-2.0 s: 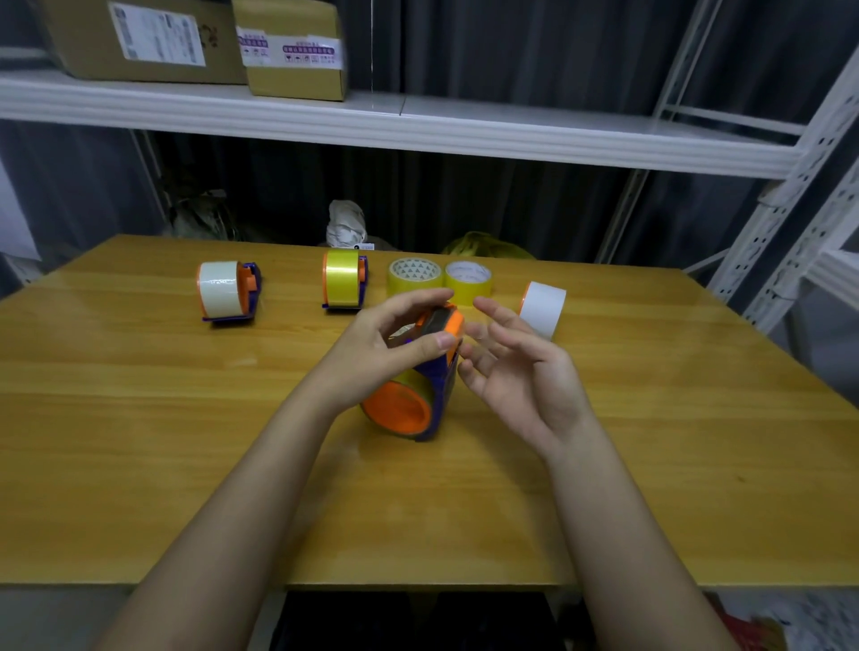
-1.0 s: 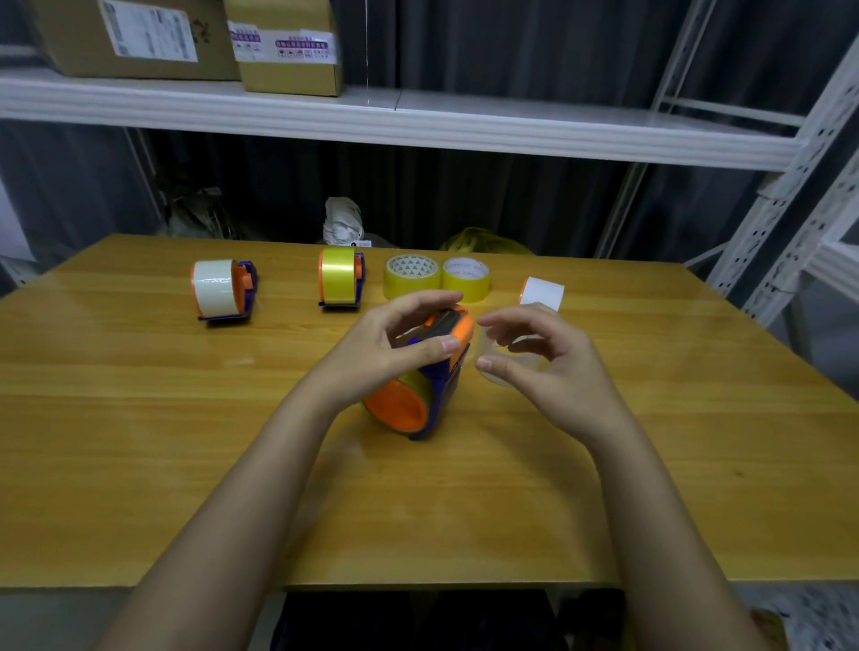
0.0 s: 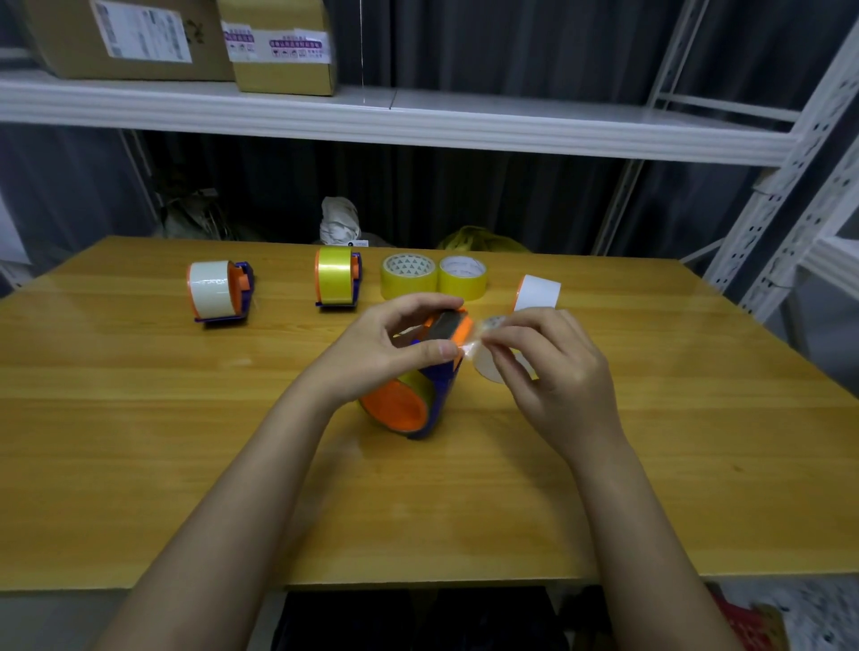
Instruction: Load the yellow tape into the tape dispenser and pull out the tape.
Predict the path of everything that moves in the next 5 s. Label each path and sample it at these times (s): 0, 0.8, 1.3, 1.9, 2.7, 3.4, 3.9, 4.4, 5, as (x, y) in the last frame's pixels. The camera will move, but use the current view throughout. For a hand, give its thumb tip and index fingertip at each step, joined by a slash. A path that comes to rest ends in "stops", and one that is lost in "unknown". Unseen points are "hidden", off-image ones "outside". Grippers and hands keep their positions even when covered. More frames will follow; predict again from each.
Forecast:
orange and blue dispenser with yellow tape: (416, 378) (420, 383) (415, 377) (411, 352) (420, 365) (419, 367) (427, 354) (415, 316) (414, 313)
left hand: (463, 348)/(466, 300) (469, 361)/(474, 303) (474, 329)/(453, 280) (444, 258)/(387, 232) (395, 264)/(421, 286) (383, 262)/(422, 280) (408, 293)/(430, 303) (388, 274)/(408, 271) (387, 270)/(406, 266)
right hand: (496, 336)/(492, 330) (489, 352)/(495, 354) (473, 382)/(466, 329) (420, 362)/(431, 300) (440, 373)/(430, 329) (437, 376)/(422, 341) (442, 362)/(434, 327) (432, 334)/(447, 315) (424, 329)/(436, 293)

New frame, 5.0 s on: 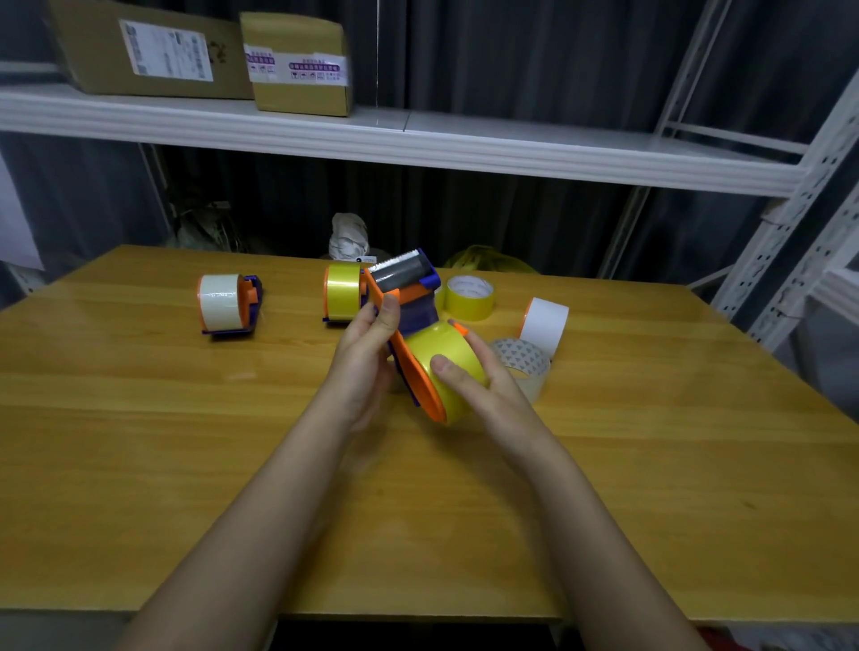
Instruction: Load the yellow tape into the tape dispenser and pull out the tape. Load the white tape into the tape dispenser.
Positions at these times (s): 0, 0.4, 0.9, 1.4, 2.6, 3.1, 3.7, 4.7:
orange and blue dispenser with yellow tape: (423, 337) (406, 339) (358, 293) (207, 218) (239, 229) (237, 235) (280, 269) (280, 269)
orange and blue dispenser with off-white tape: (230, 305) (230, 305) (230, 305) (230, 305) (230, 305) (230, 305) (230, 298) (335, 187)
left hand: (397, 292)/(416, 288) (378, 287)/(421, 294) (326, 268)/(362, 280) (305, 277)/(303, 254) (296, 269)/(274, 265) (298, 279)/(275, 271) (237, 290)/(207, 295) (330, 197)/(300, 172)
right hand: (433, 353)/(445, 315) (442, 330)/(427, 317) (419, 311)/(410, 303) (348, 278)/(337, 276) (362, 263)/(355, 251) (364, 276)/(354, 265) (345, 299)/(325, 292) (357, 205)/(361, 191)

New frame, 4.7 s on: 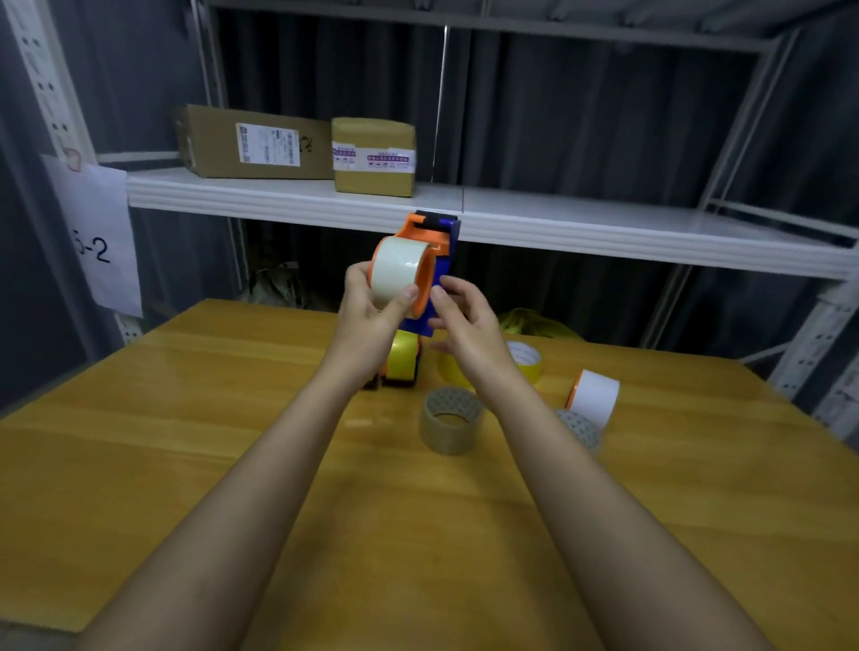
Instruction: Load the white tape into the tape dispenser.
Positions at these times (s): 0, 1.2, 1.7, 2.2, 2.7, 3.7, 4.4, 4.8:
orange and blue dispenser with off-white tape: (415, 273) (495, 344) (486, 356) (487, 367) (491, 373) (494, 377) (492, 388) (491, 389)
left hand: (414, 283)/(389, 262) (464, 323)/(486, 323) (445, 335)/(465, 340) (442, 347)/(463, 355) (461, 368)/(470, 364) (472, 369)/(482, 362) (467, 390)/(484, 372) (464, 381)/(484, 372)
right hand: (434, 289)/(436, 276) (482, 365)/(516, 312) (507, 342)/(482, 333) (491, 363)/(472, 352) (497, 371)/(475, 356) (507, 374)/(511, 368) (507, 379)/(514, 380) (504, 379)/(511, 367)

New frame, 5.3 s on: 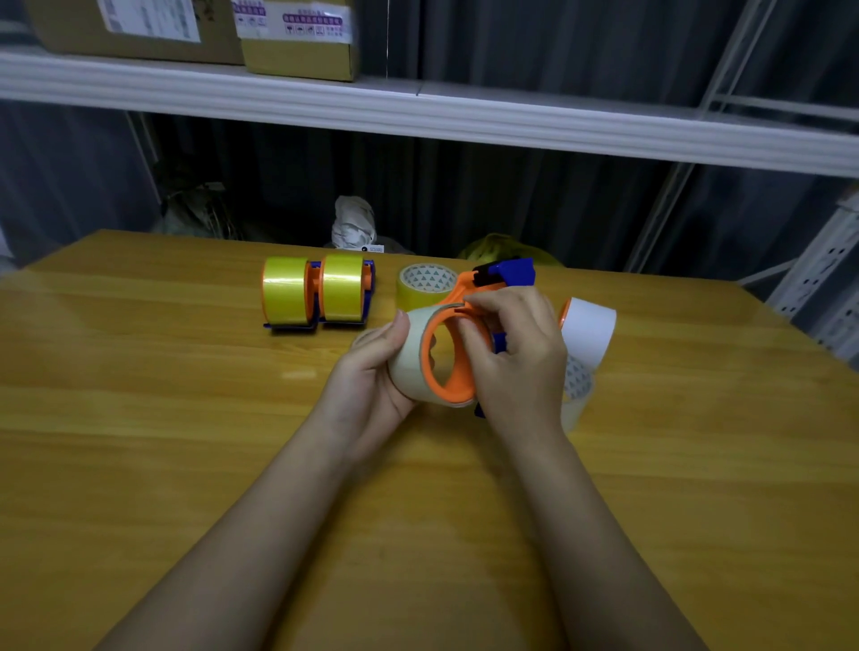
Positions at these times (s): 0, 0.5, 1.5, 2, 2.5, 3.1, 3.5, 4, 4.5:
left hand: (411, 312)/(454, 317) (419, 317)/(459, 318) (423, 317)/(448, 312) (409, 341)/(442, 314) (419, 354)/(444, 318) (447, 368)/(454, 320) (433, 341)/(441, 314) (432, 335)/(439, 310) (404, 306)/(440, 306)
right hand: (466, 311)/(472, 295) (470, 317)/(479, 306) (476, 316)/(480, 308) (477, 320)/(483, 317) (482, 326)/(486, 321) (485, 326)/(485, 319) (479, 328)/(482, 321) (475, 319)/(487, 296) (461, 310)/(466, 278)

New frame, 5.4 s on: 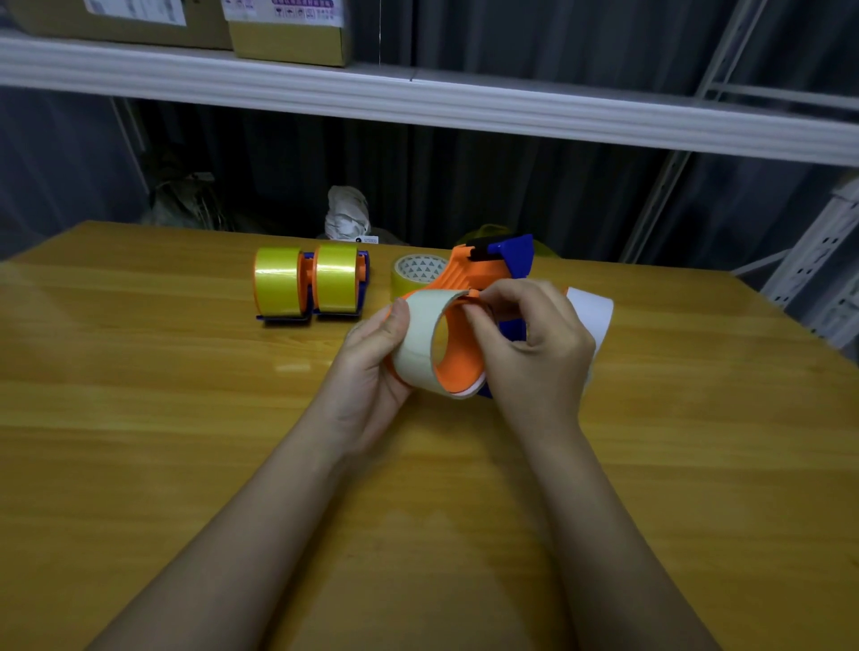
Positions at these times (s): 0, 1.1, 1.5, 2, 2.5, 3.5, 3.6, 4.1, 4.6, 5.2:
orange and blue dispenser with off-white tape: (456, 321) (435, 288) (428, 283) (432, 284) (436, 292) (439, 336) (442, 343) (461, 326) (443, 353) (454, 376)
left hand: (410, 306)/(451, 303) (423, 313)/(440, 299) (409, 309)/(432, 292) (408, 309)/(424, 302) (413, 305)/(426, 314) (402, 273)/(422, 325) (413, 268)/(434, 327) (464, 307)/(447, 254) (470, 322)/(459, 247) (457, 366)/(461, 318)
right hand: (475, 299)/(484, 295) (462, 312)/(439, 322) (454, 319)/(438, 318) (450, 321)/(435, 322) (440, 325)/(430, 329) (455, 308)/(445, 236) (468, 296)/(445, 234) (501, 306)/(512, 230) (459, 314)/(445, 324) (478, 358)/(466, 355)

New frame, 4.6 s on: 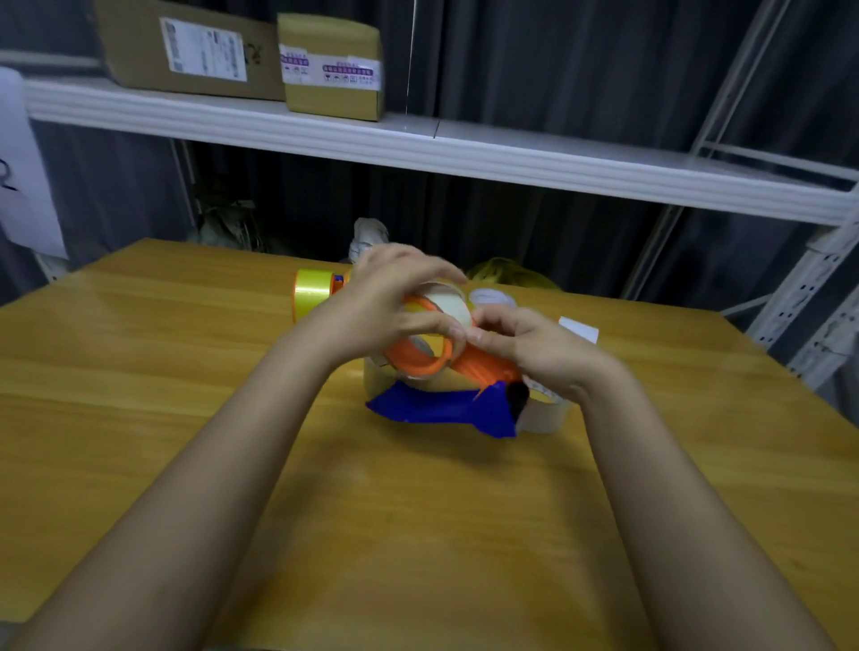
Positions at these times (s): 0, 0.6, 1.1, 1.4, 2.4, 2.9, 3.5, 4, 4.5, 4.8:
orange and blue dispenser with off-white tape: (450, 361) (457, 379) (458, 397) (458, 403) (454, 418) (453, 422) (452, 424) (451, 428) (471, 399) (471, 399)
left hand: (471, 336)/(466, 278) (459, 370)/(465, 333) (456, 384)/(465, 358) (448, 389)/(465, 370) (438, 397)/(448, 398) (440, 402)/(450, 403) (443, 410)/(453, 406) (437, 415)/(445, 410) (481, 402)/(463, 367) (479, 392)/(460, 373)
right hand: (463, 331)/(452, 339) (477, 367)/(468, 364) (480, 382)/(470, 365) (477, 392)/(468, 367) (475, 406)/(466, 385) (472, 415)/(469, 394) (468, 414)/(470, 395) (457, 420)/(466, 397) (479, 395)/(488, 381) (479, 394)/(486, 381)

